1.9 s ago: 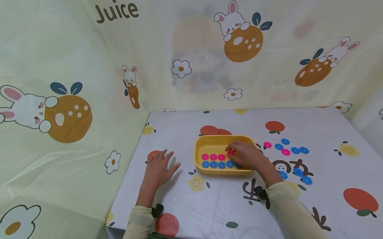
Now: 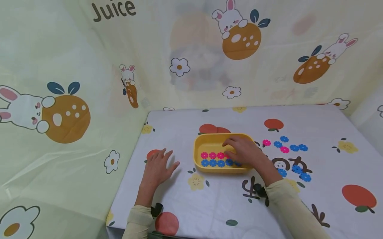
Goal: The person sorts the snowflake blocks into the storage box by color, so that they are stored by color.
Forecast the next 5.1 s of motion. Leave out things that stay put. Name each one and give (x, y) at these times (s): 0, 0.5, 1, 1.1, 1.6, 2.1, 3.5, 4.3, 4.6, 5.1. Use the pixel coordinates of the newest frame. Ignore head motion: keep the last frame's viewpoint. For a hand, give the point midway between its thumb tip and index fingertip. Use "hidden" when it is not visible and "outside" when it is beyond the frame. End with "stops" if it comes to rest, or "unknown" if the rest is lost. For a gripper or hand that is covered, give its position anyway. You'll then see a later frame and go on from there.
right hand: (229, 150) (230, 146) (241, 146) (244, 145) (257, 146) (276, 145) (285, 147) (285, 151) stops

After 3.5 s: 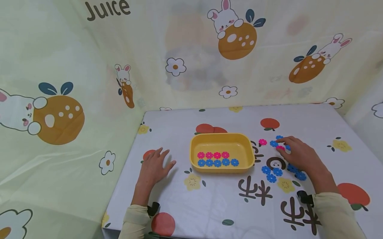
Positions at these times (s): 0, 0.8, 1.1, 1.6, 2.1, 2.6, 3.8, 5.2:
pink snowflake block: (280, 148) (281, 149) (280, 150) (281, 151) (286, 147) (291, 143) (274, 142) (240, 144)
right hand: (281, 146) (281, 150) (281, 151) (281, 151) (286, 147) (290, 144) (274, 144) (243, 146)

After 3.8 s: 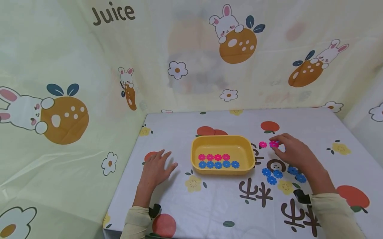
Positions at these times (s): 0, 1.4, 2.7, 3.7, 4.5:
pink snowflake block: (274, 144) (241, 146) (234, 153) (234, 156) (233, 156)
right hand: (275, 146) (243, 148) (236, 155) stops

